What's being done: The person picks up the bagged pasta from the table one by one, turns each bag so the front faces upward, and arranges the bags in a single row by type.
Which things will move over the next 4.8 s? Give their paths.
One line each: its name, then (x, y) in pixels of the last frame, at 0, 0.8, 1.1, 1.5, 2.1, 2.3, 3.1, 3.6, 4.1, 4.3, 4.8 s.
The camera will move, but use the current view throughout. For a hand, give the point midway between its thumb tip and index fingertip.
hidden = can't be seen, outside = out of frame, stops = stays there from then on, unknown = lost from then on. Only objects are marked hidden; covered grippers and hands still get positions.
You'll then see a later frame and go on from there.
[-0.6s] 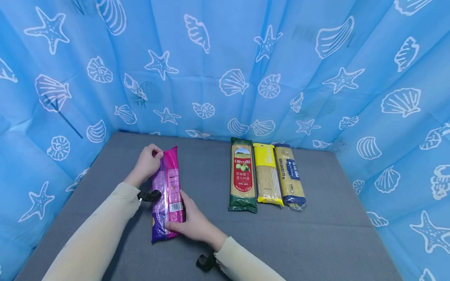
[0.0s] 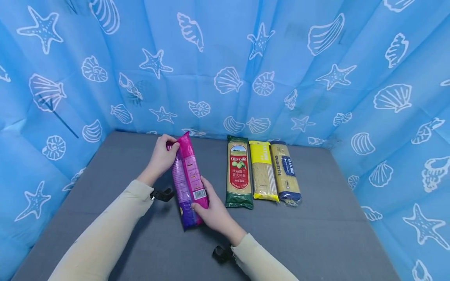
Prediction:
pink and purple spaghetti bag: (188, 181) (200, 167) (197, 164) (195, 167) (195, 170) (195, 171) (193, 180) (195, 183) (200, 186) (202, 185) (208, 168)
left hand: (181, 143) (190, 142) (189, 144) (185, 150) (186, 153) (186, 154) (188, 151) (191, 152) (201, 166) (203, 172) (204, 166)
right hand: (201, 189) (214, 184) (216, 185) (213, 188) (212, 192) (208, 195) (213, 194) (210, 196) (213, 197) (214, 194) (218, 176)

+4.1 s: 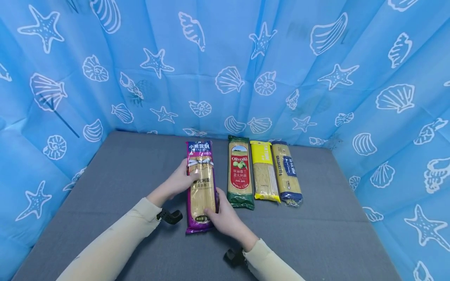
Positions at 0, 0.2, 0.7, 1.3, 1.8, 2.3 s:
pink and purple spaghetti bag: (201, 186) (203, 185) (209, 168) stops
left hand: (202, 166) (204, 172) (205, 166) (205, 179) stops
right hand: (214, 197) (215, 194) (219, 176) (215, 184) (213, 183) (212, 181)

